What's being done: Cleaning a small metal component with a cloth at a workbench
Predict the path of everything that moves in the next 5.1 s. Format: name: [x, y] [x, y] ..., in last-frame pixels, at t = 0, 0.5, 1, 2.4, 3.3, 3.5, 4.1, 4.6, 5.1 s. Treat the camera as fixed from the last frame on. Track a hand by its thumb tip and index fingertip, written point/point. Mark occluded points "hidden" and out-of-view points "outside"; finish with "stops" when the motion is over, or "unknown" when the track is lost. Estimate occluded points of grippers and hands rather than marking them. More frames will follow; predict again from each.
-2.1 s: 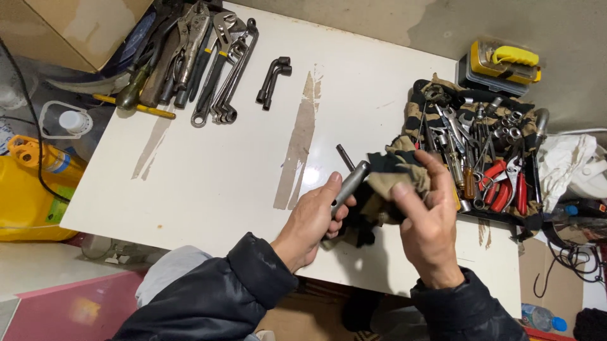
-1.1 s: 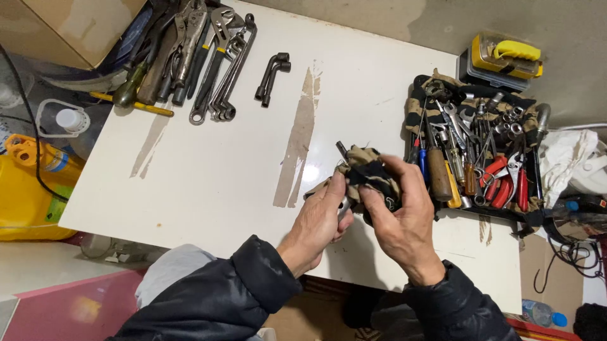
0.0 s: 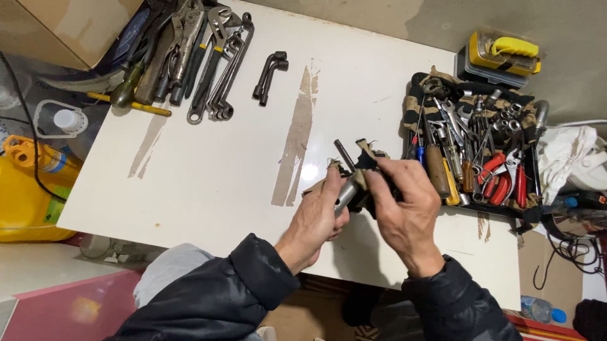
silver tubular socket wrench: [346, 194] [354, 190] hidden [341, 203] [351, 179] [348, 205] [346, 205] [345, 209] [354, 205]
black and tan cloth: [368, 180] [375, 178] [356, 189] [365, 184] [351, 194] [368, 183] [369, 185] [367, 186] [381, 189]
left hand: [333, 164]/[355, 198] [346, 169]/[352, 202] [340, 167]/[351, 196] [348, 167]/[347, 199] [335, 167]/[348, 190] [346, 169]/[360, 203] [349, 173]/[357, 205] [344, 172]/[357, 207] [354, 179]/[365, 205]
right hand: [372, 172]/[371, 163] [387, 164]/[386, 153] [354, 194]/[355, 180] [369, 187]/[366, 176] [340, 212]/[339, 203] [372, 183]/[373, 175] [372, 187]/[369, 179] [368, 191]/[365, 183] [389, 178]/[386, 168]

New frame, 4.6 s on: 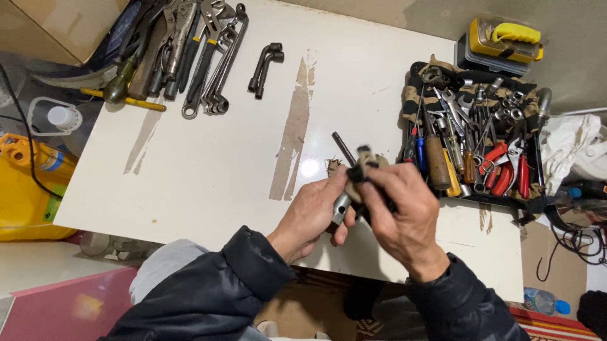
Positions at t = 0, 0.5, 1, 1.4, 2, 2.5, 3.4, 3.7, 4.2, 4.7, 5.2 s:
silver tubular socket wrench: [343, 202] [353, 198] [345, 200] [346, 194] [357, 203] [345, 205] [358, 211] [368, 196] [360, 193] stops
black and tan cloth: [366, 178] [380, 182] [368, 180] [370, 182] [376, 188] [366, 188] [366, 185] [376, 186] [383, 190] [370, 194] [385, 193]
left hand: [343, 164]/[356, 200] [353, 171]/[365, 198] [346, 170]/[356, 190] [344, 167]/[355, 196] [360, 178]/[359, 213] [354, 176]/[359, 199] [368, 185]/[365, 215] [370, 188]/[367, 209] [358, 176]/[366, 199] stops
right hand: [367, 183]/[364, 176] [388, 169]/[385, 160] [372, 177]/[368, 167] [378, 172]/[376, 162] [370, 181]/[365, 175] [370, 184]/[368, 176] [383, 168]/[374, 164] [395, 165]/[386, 159] [395, 160]/[384, 159] [369, 178]/[374, 157] [403, 163]/[398, 159]

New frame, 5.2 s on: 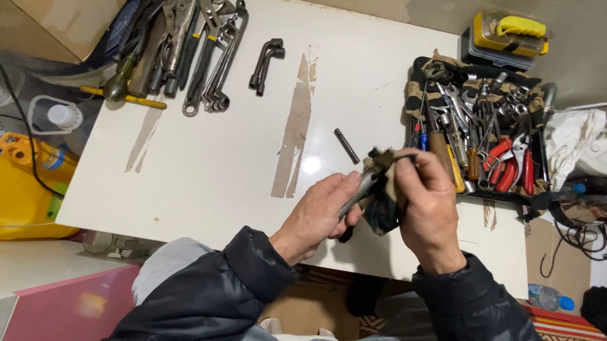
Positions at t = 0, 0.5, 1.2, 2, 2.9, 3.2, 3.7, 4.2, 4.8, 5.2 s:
silver tubular socket wrench: [357, 194] [355, 192] [354, 190] [363, 194] [352, 183] [346, 180] [339, 180] [327, 174] [338, 156] [344, 159]
black and tan cloth: [382, 189] [379, 193] [373, 202] [381, 222] [378, 214] [379, 196] [359, 203] [363, 182] [334, 194] [333, 197]
left hand: [357, 171]/[364, 199] [354, 170]/[361, 195] [354, 170]/[357, 192] [361, 184]/[363, 201] [360, 177]/[353, 183] [335, 160]/[350, 189] [334, 160]/[351, 180] [323, 155]/[338, 164] [324, 154]/[334, 144] [332, 162]/[346, 142]
right hand: [401, 158]/[396, 154] [389, 164]/[384, 156] [383, 170]/[385, 160] [390, 189]/[389, 181] [379, 189]/[382, 170] [391, 170]/[399, 152] [340, 231]/[343, 206] [384, 184]/[392, 161] [328, 208]/[330, 188] [330, 204]/[342, 173]

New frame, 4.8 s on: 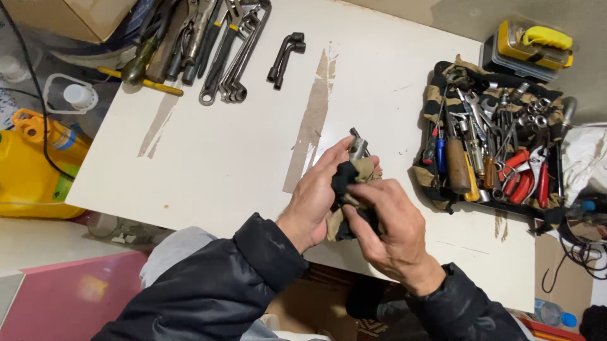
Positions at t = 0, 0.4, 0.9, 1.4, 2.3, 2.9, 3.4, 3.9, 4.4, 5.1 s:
silver tubular socket wrench: [356, 156] [363, 160] [363, 163] [367, 155] hidden hidden [383, 162] [375, 165] [369, 166] [373, 169]
black and tan cloth: [352, 194] [351, 198] [350, 198] [353, 197] [378, 188] [374, 188] [371, 194] [362, 202] [356, 212] [379, 193]
left hand: [343, 154]/[352, 144] [351, 162]/[365, 143] [355, 162]/[368, 148] [357, 152]/[389, 162] [372, 164]/[395, 158] [370, 164]/[392, 163] [373, 166]/[392, 171] [365, 155]/[389, 152] [359, 155]/[387, 166] [369, 164]/[401, 166]
right hand: [345, 208]/[349, 188] [348, 205]/[362, 174] [354, 200]/[358, 186] [359, 196]/[365, 176] [384, 175]/[389, 164] [381, 180]/[388, 164] [377, 185]/[384, 170] [364, 197]/[369, 182] [358, 206]/[363, 191] [387, 184]/[396, 170]

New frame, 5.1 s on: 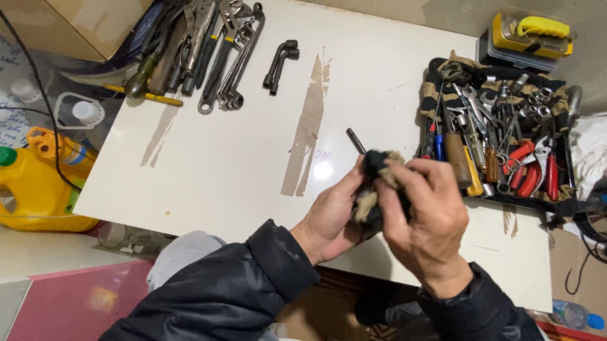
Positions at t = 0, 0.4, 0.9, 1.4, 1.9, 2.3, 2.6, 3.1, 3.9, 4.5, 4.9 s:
silver tubular socket wrench: [371, 165] [373, 167] [373, 164] [374, 188] [372, 195] [371, 200] [368, 213] [374, 220] [360, 218] [377, 193] [366, 183]
black and tan cloth: [376, 188] [354, 211] [360, 209] [397, 184] [396, 196] [411, 205] [405, 226] [403, 230] [392, 227] [409, 216] [412, 194]
left hand: [366, 160]/[399, 160] [364, 155]/[397, 161] [362, 151]/[392, 165] [378, 165]/[396, 174] [387, 185]/[392, 201] [391, 196]/[379, 196] [378, 191]/[371, 213] [380, 197]/[362, 224] [369, 187]/[358, 213] [399, 206]/[398, 183] [381, 182]/[378, 196]
right hand: [383, 179]/[391, 163] [358, 207]/[360, 189] [360, 205]/[363, 189] [409, 170]/[411, 163] [397, 187]/[394, 156] [413, 185]/[411, 172] [400, 219]/[391, 202] [392, 213]/[388, 206] [382, 216]/[379, 200] [420, 182]/[411, 177] [423, 166]/[425, 161]

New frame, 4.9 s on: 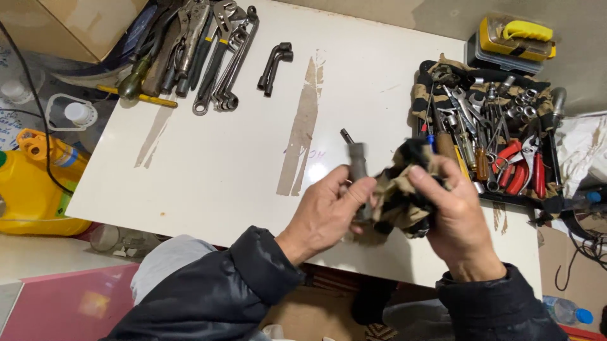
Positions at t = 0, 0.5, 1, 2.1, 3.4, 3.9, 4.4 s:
silver tubular socket wrench: [359, 180] [361, 207] [360, 222] [362, 220] [380, 169] [326, 131] [295, 95]
black and tan cloth: [404, 191] [390, 211] [399, 217] [402, 206] [370, 195] [374, 204] [361, 222]
left hand: [373, 178]/[371, 193] [369, 208]/[383, 190] [380, 193]/[374, 236] [376, 191]/[366, 232] [353, 165]/[362, 198] [325, 127]/[327, 142] [303, 103]/[285, 114]
right hand: [414, 163]/[416, 158] [385, 202]/[383, 190] [399, 209]/[401, 181] [398, 202]/[402, 170] [365, 206]/[369, 182] [372, 206]/[379, 180] [352, 226]/[356, 199]

